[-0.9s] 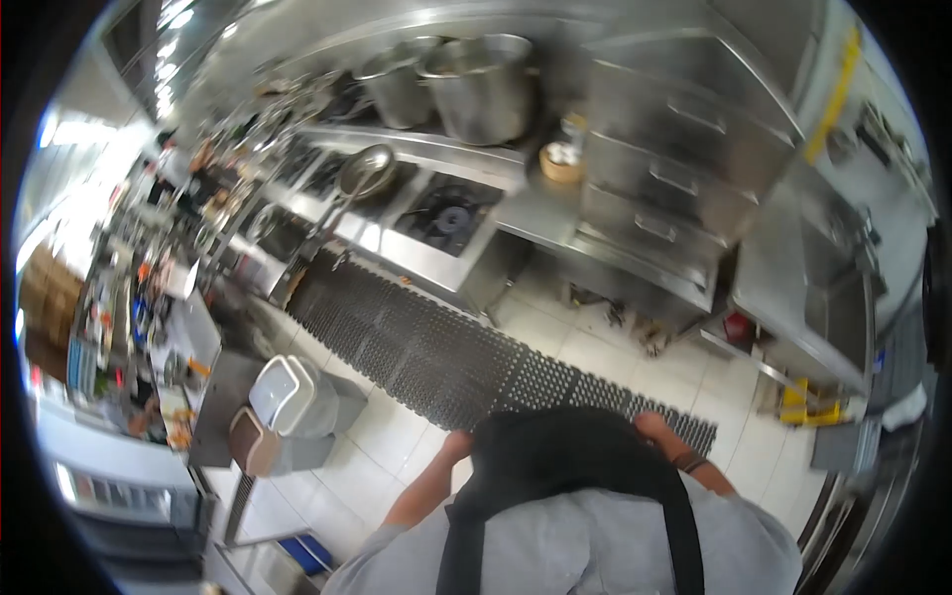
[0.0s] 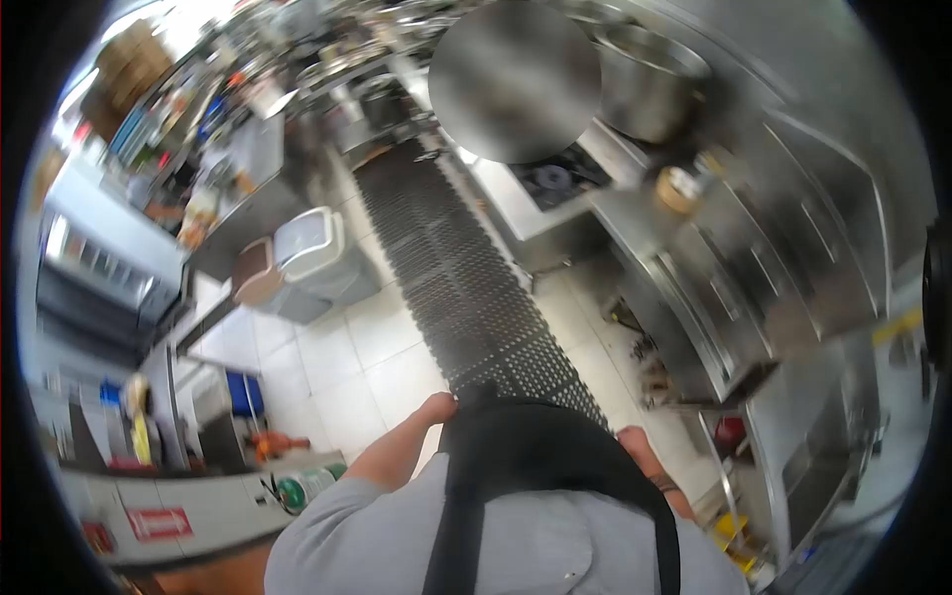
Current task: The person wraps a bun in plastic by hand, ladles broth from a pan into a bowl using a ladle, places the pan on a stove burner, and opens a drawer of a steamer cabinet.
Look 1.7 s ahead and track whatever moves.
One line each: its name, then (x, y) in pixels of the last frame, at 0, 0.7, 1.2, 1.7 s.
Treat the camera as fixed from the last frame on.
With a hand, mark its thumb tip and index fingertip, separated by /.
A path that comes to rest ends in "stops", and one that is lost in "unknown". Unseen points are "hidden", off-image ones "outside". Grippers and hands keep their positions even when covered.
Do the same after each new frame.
left hand: (457, 405)/(451, 409) (400, 417)/(397, 420) (396, 408)/(394, 413) (369, 397)/(369, 394)
right hand: (613, 438)/(616, 441) (552, 394)/(557, 398) (548, 405)/(554, 408) (728, 283)/(726, 284)

